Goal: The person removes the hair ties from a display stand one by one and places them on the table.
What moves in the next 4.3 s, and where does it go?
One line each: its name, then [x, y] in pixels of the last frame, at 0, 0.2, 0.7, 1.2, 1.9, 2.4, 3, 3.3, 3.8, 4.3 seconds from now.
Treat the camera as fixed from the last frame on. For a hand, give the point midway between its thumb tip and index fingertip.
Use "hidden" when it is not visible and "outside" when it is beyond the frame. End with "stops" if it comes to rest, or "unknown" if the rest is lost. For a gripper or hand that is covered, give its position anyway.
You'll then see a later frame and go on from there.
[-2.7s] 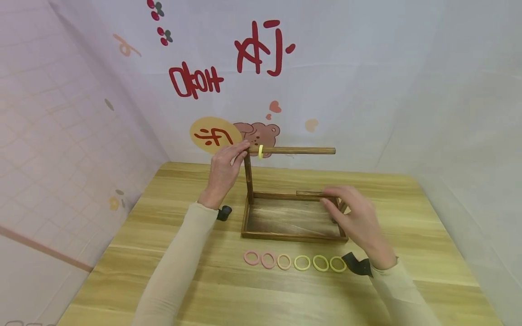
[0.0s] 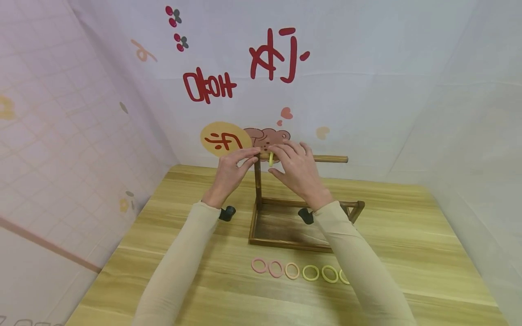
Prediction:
yellow hair tie: [271, 159] [271, 159] [273, 159] [276, 157] [283, 158] [287, 158] [292, 158] [294, 158] [298, 158] [302, 158]
right hand: [270, 160] [270, 159] [272, 158] [275, 157] [281, 157] [286, 157] [290, 158] [293, 157] [297, 157] [301, 157]

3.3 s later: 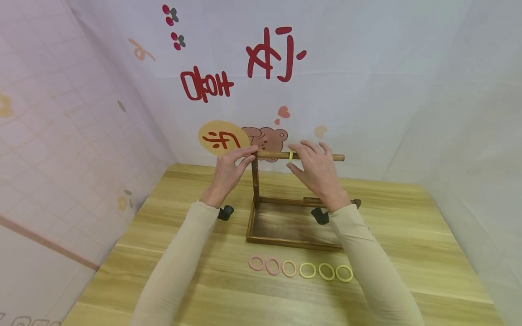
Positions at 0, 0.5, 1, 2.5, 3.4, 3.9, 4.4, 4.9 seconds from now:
yellow hair tie: [291, 157] [295, 156] [299, 157] [314, 157] [323, 156] [328, 156] [333, 156] [336, 155]
right hand: [290, 156] [293, 156] [298, 156] [314, 155] [322, 156] [327, 156] [332, 155] [335, 155]

